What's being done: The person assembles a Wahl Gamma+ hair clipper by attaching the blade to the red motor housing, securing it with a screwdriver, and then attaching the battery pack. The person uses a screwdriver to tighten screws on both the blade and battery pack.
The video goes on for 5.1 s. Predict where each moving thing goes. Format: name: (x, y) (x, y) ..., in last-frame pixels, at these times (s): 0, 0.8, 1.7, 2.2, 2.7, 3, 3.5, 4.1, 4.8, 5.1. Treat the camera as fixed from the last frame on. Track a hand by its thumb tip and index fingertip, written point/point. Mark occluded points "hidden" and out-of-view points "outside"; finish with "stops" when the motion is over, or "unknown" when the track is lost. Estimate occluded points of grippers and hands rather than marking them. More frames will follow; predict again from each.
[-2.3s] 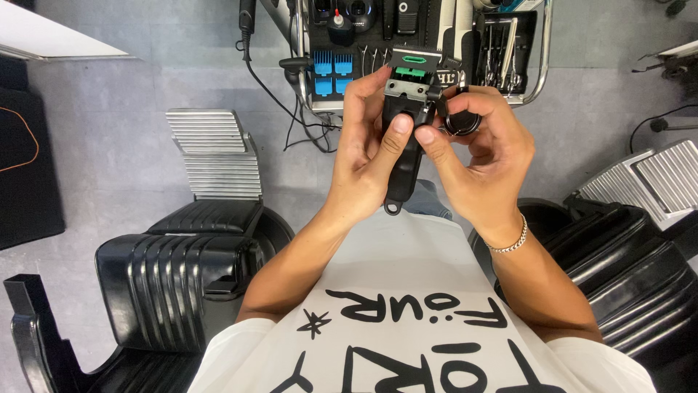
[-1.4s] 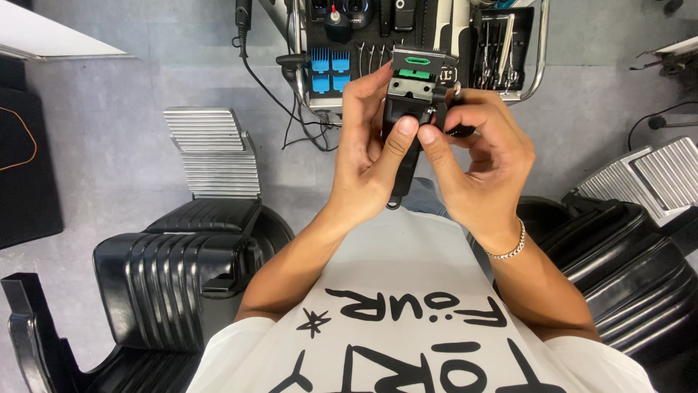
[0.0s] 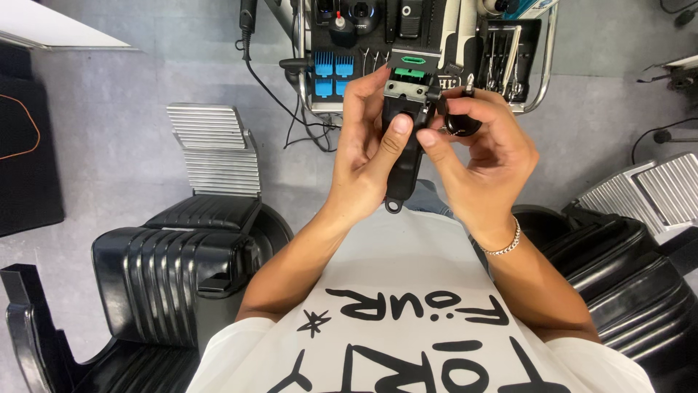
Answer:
red and black hair clipper: (406, 129) (403, 124) (416, 115) (422, 116) (421, 120) (421, 120) (425, 115) (424, 126) (422, 134) (421, 138)
stubby black screwdriver: (464, 116) (459, 119) (494, 135) (479, 138) (466, 140) (466, 140) (475, 136) (478, 136) (486, 136) (487, 133)
left hand: (407, 121)/(390, 77) (408, 119)/(386, 72) (451, 138)/(413, 71) (443, 137)/(414, 72) (419, 125)/(413, 78) (418, 126)/(412, 82) (424, 124)/(414, 78) (431, 118)/(411, 67) (426, 117)/(418, 72) (431, 113)/(422, 74)
right hand: (423, 131)/(445, 104) (419, 128)/(437, 120) (488, 137)/(498, 113) (497, 131)/(490, 118) (489, 131)/(472, 130) (503, 131)/(475, 126) (498, 129)/(494, 130) (451, 131)/(463, 98) (457, 116)/(470, 101) (460, 116)/(468, 117)

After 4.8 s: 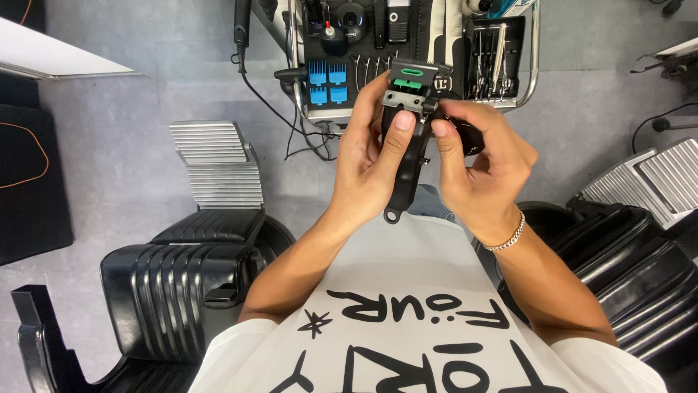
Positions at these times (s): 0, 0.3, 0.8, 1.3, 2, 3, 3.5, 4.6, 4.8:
red and black hair clipper: (406, 136) (406, 140) (432, 167) (452, 191) (452, 196) (454, 189) (448, 197) (448, 224) (447, 226)
stubby black screwdriver: (467, 135) (469, 132) (503, 153) (533, 191) (540, 201) (539, 199) (538, 188) (550, 190) (553, 189)
left hand: (407, 120)/(399, 78) (413, 116)/(404, 80) (439, 168)/(413, 93) (462, 212)/(426, 107) (466, 217)/(423, 117) (470, 213)/(423, 110) (464, 209)/(424, 116) (451, 201)/(429, 153) (447, 201)/(429, 156)
right hand: (438, 118)/(449, 103) (441, 117)/(450, 118) (467, 151)/(490, 124) (488, 193)/(514, 166) (494, 200)/(516, 182) (486, 199)/(510, 192) (500, 197)/(518, 173) (505, 197)/(516, 154) (507, 190)/(520, 156)

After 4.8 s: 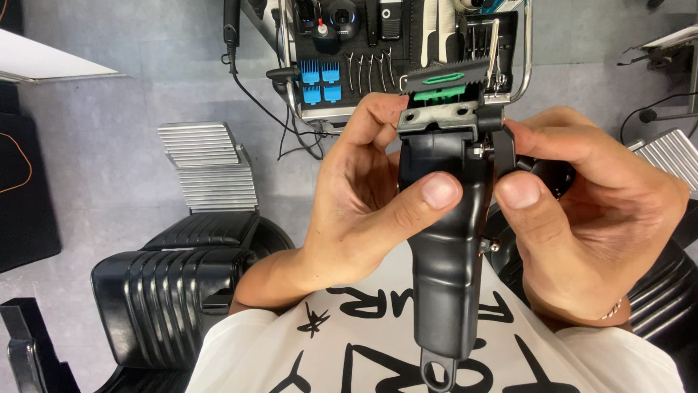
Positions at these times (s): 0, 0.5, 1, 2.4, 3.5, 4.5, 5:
red and black hair clipper: (444, 215) (442, 209) (443, 208) (447, 171) (526, 124) (498, 132) (511, 133)
stubby black screwdriver: (548, 175) (551, 182) (560, 192) (532, 175) hidden hidden hidden
left hand: (443, 188)/(424, 145) (438, 186)/(430, 128) (439, 191)/(426, 126) (465, 190)/(409, 106) (424, 115)/(435, 98) (444, 122)/(420, 168) (460, 156)/(447, 120)
right hand: (502, 177)/(515, 143) (495, 171)/(513, 141) (499, 156)/(510, 127) (478, 179)/(500, 170) (461, 180)/(466, 145) (438, 202)/(453, 181) (445, 195)/(459, 172)

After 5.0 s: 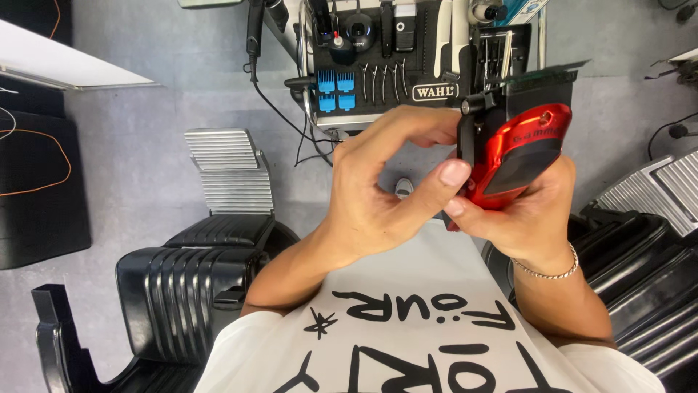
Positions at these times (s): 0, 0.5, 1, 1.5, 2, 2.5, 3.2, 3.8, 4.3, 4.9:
red and black hair clipper: (515, 142) (505, 136) (492, 128) (481, 137) (498, 124) (493, 124) (473, 113) (467, 119) (459, 134) (443, 136)
left hand: (460, 163)/(449, 128) (450, 140)/(450, 126) (440, 124)/(428, 142) (428, 123)/(422, 164) (455, 143)/(444, 134) (440, 130)/(427, 133) (442, 117)/(428, 120) (442, 126)/(436, 107) (452, 151)/(452, 127) (461, 149)/(428, 99)
right hand: (451, 201)/(466, 179) (450, 191)/(458, 162) (447, 185)/(448, 150) (432, 176)/(452, 153) (453, 172)/(458, 148) (447, 174)/(454, 151) (439, 146)/(446, 129) (449, 139)/(433, 122) (454, 165)/(431, 159) (454, 171)/(414, 151)

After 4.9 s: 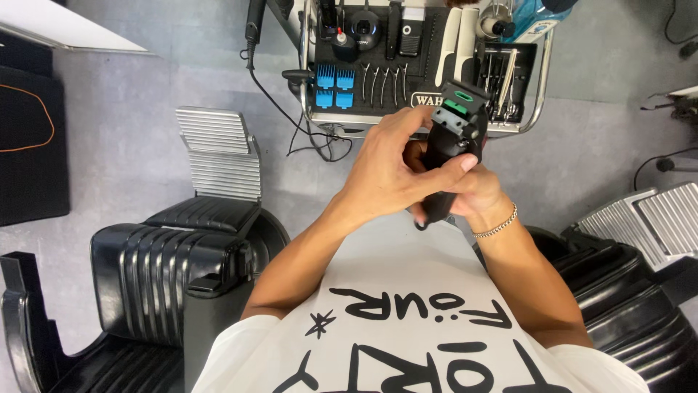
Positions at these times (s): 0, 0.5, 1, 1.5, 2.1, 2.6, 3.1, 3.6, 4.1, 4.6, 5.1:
red and black hair clipper: (450, 147) (427, 140) (424, 136) (437, 137) (416, 129) (322, 109) (375, 131) (404, 132) (399, 127) (400, 117) (398, 114)
stubby black screwdriver: hidden (494, 127) (492, 136) (493, 137) (480, 130) hidden hidden hidden (477, 157) (467, 153) (455, 158)
black Gamma+ clipper blade: (461, 81) (461, 81) (461, 81) (461, 81) (461, 81) (461, 81) (461, 81) (445, 94) (429, 108) (419, 103) (413, 104)
left hand: (470, 164)/(442, 110) (454, 153)/(436, 114) (447, 147)/(432, 101) (447, 165)/(431, 102) (409, 127)/(422, 88) (329, 97)/(317, 69) (395, 144)/(377, 97) (425, 155)/(409, 99) (437, 152)/(407, 87) (441, 125)/(410, 84) (427, 111)/(405, 83)
right hand: (457, 183)/(417, 158) (451, 141)/(467, 118) (452, 128)/(467, 120) (445, 159)/(469, 120) (433, 147)/(455, 115) (455, 80)/(456, 79) (452, 83)/(469, 94) (493, 94)/(512, 107) (417, 130)/(455, 85) (405, 128)/(444, 86) (396, 130)/(443, 95)

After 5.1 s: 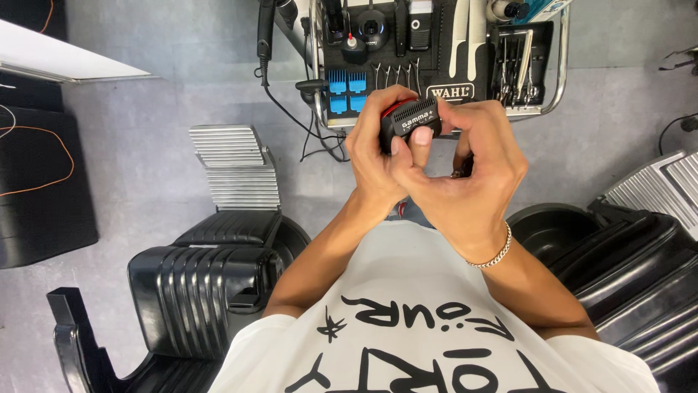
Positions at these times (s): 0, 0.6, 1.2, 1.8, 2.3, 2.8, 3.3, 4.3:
red and black hair clipper: (401, 127) (406, 126) (399, 141) (405, 165) (406, 182) (409, 173) (400, 151) (273, 194)
black Gamma+ clipper blade: (416, 116) (411, 119) (405, 127) (414, 152) (419, 173) (423, 160) (408, 138) (256, 176)
left hand: (430, 122)/(406, 94) (420, 118)/(409, 99) (409, 130)/(417, 113) (419, 164)/(426, 129) (427, 185)/(431, 143) (430, 173)/(432, 139) (409, 150)/(413, 117) (256, 175)/(273, 162)
right hand: (401, 143)/(444, 106) (393, 138)/(437, 116) (430, 123)/(430, 115) (439, 153)/(443, 156) (448, 176)/(453, 164) (457, 166)/(459, 155) (453, 137)/(448, 129) (430, 78)/(432, 72)

